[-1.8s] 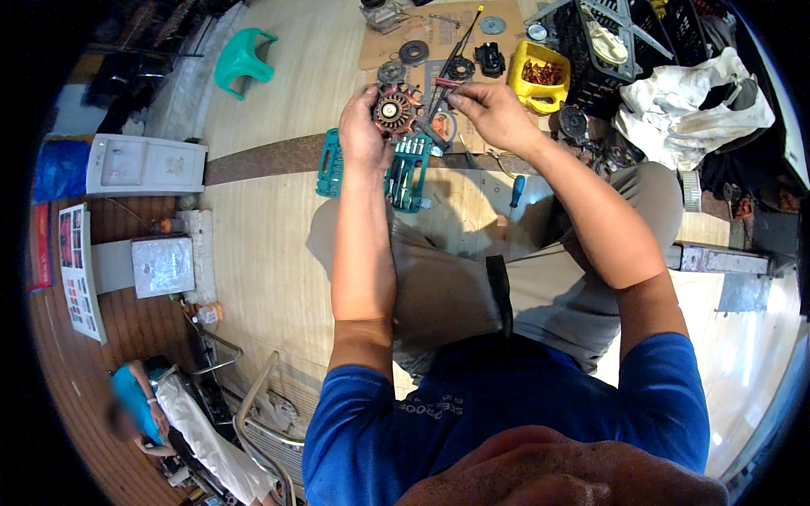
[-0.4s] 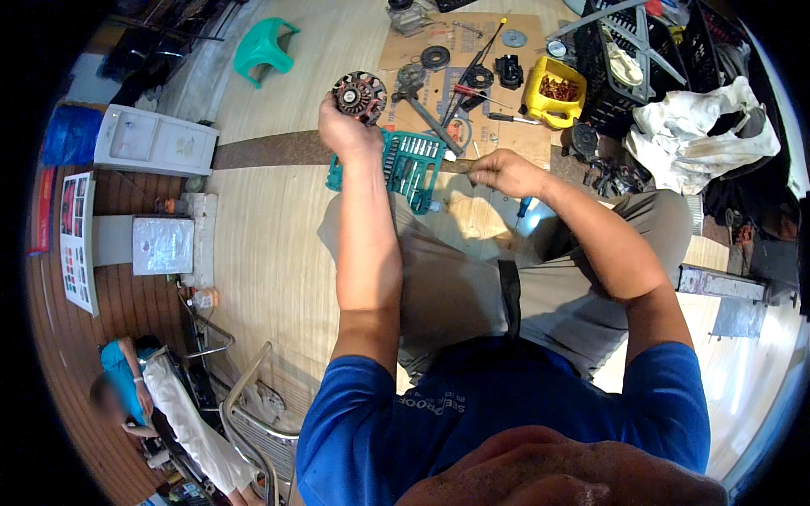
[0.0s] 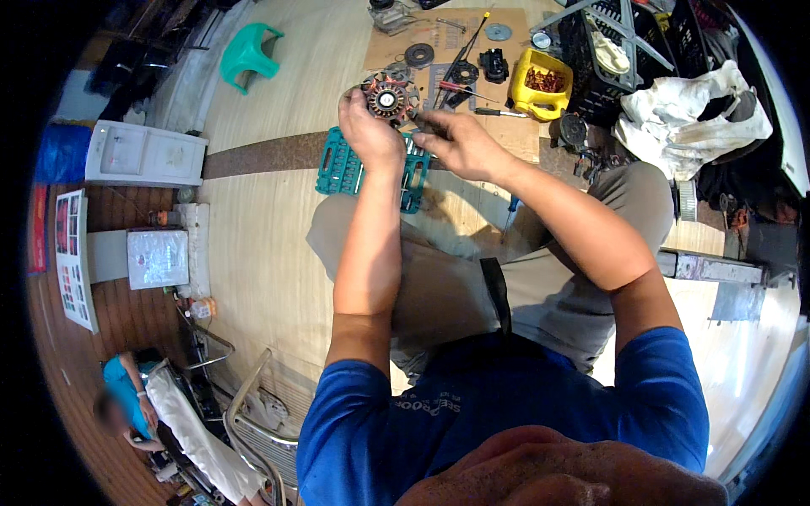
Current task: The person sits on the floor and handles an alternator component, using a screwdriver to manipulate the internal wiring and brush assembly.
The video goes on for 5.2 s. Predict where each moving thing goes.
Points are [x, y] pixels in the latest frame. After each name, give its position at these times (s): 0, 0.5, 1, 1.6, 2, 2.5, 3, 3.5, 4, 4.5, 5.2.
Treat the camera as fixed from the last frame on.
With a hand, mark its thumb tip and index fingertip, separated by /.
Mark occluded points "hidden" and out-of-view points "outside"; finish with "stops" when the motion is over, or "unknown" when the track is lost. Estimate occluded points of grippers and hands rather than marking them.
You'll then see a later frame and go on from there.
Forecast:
round finned alternator component with copper windings: [387, 100] [380, 99] [372, 107] [329, 107] [335, 111] [307, 128] [311, 116] [353, 100] [438, 171] [467, 156] [467, 156]
left hand: [354, 91]/[369, 86] [357, 87]/[373, 79] [350, 86]/[367, 83] [302, 104]/[308, 99] [310, 95]/[328, 88] [289, 107]/[307, 102] [284, 107]/[300, 96] [327, 88]/[343, 80] [432, 154]/[437, 152] [439, 128]/[443, 133] [365, 67]/[390, 61]
right hand: [418, 141]/[416, 116] [460, 125]/[458, 123] [503, 78]/[499, 75] [471, 207]/[466, 205] [518, 100]/[518, 102] [536, 108]/[537, 107] [506, 111]/[507, 109] [524, 103]/[523, 97] [561, 72]/[558, 71] [554, 87]/[558, 90] [493, 120]/[493, 116]

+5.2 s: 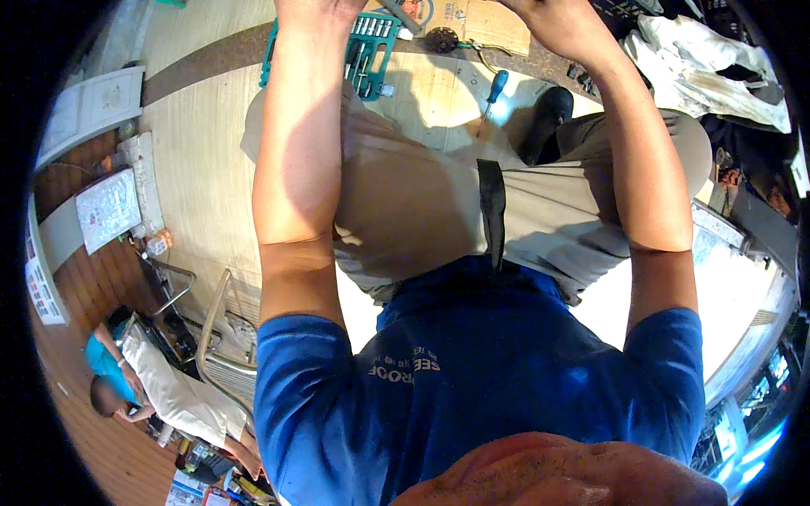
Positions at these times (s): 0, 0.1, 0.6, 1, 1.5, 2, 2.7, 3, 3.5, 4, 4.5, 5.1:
right hand: outside outside [493, 22]/outside outside outside outside outside outside outside outside outside outside

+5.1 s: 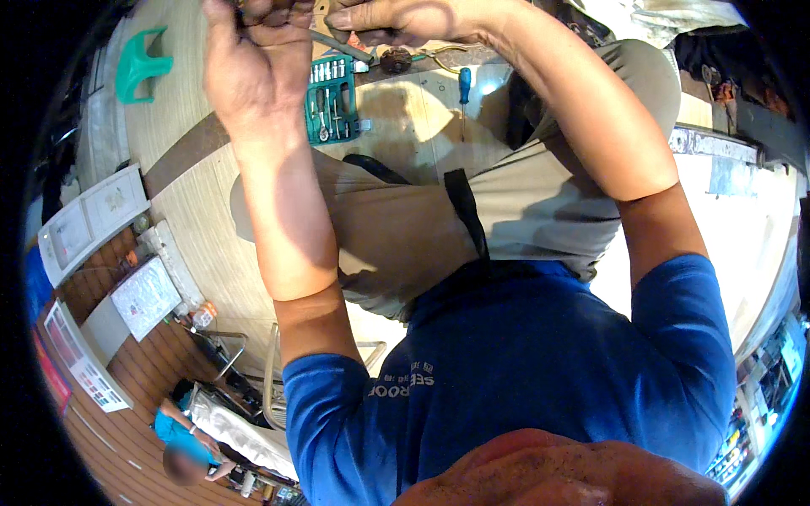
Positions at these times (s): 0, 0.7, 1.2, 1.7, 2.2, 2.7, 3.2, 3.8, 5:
thin copper wire: [278, 13] hidden hidden [364, 5] [304, 6] [356, 5] [350, 6] hidden hidden
left hand: outside outside outside [345, 12]/[366, 25] outside [351, 18]/[362, 28] outside outside/[337, 0] outside
right hand: [335, 14]/[331, 13] outside outside/[341, 7] [371, 7]/[385, 11] [343, 22]/[344, 29] outside [368, 27]/[373, 29] outside outside

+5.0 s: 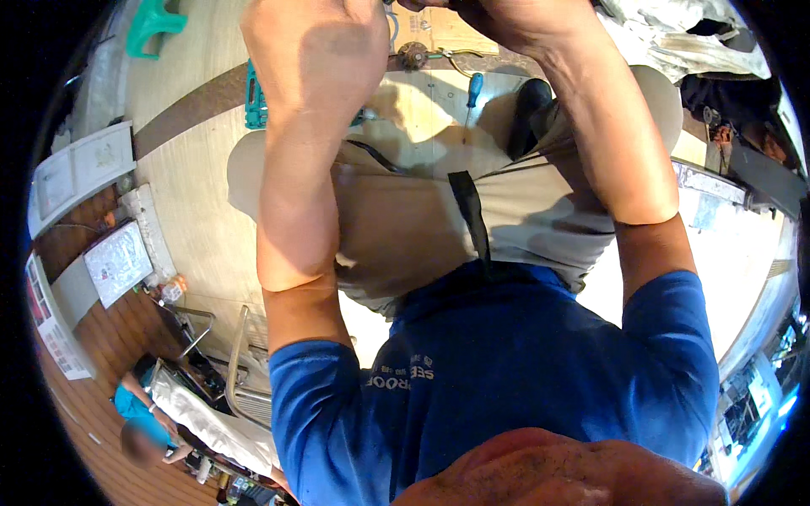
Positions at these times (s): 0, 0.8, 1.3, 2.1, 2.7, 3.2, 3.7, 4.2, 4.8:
thin copper wire: hidden hidden hidden hidden hidden hidden hidden [421, 1] outside
left hand: outside outside/[386, 22] outside [414, 2]/[422, 25] outside outside outside [416, 1]/[427, 15] outside
right hand: outside outside outside/[392, 4] outside [414, 3]/[411, 5] outside/[417, 0] outside outside [420, 1]/[421, 1]

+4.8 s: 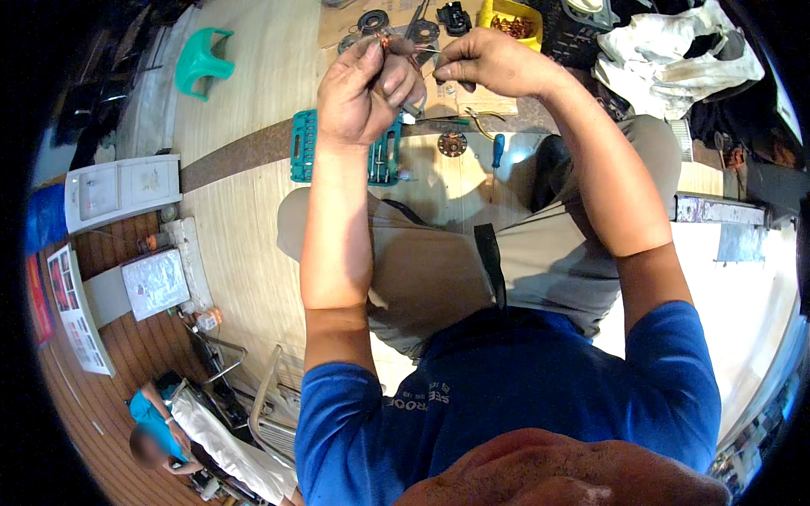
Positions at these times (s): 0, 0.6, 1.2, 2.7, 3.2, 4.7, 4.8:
thin copper wire: [395, 47] [431, 66] [428, 71] hidden hidden [393, 57] [397, 53]
left hand: [364, 46]/[405, 46] [423, 67]/[447, 71] [420, 71]/[436, 79] [422, 47]/[434, 59] [423, 48]/[440, 56] [365, 38]/[391, 26] [357, 34]/[389, 22]
right hand: [437, 76]/[439, 74] [441, 64]/[427, 50] [436, 82]/[411, 56] [438, 54]/[440, 54] [434, 56]/[431, 54] [416, 84]/[414, 88] [425, 85]/[426, 86]

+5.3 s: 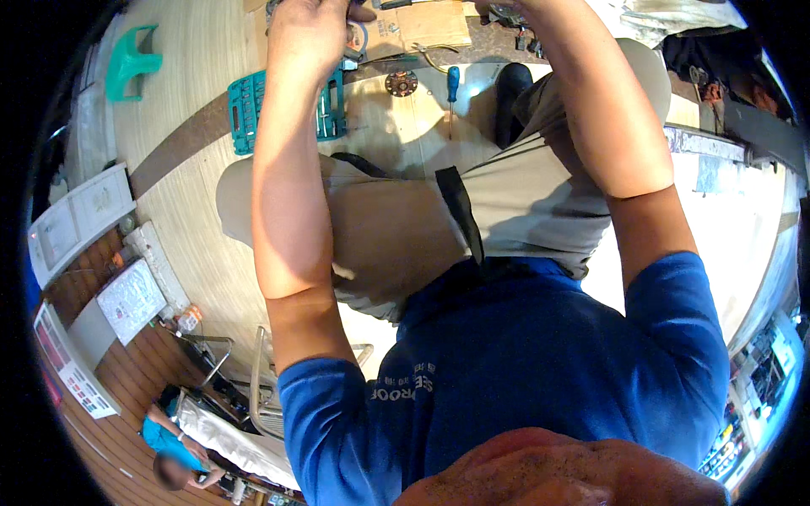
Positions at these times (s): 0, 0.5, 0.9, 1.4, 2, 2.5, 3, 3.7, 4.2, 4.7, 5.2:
thin copper wire: hidden hidden hidden outside outside [361, 7] [353, 14] outside outside stops
left hand: outside outside [366, 5]/[369, 12] outside outside outside outside outside outside outside outside
right hand: outside outside/[365, 11] outside outside outside outside outside outside outside outside outside

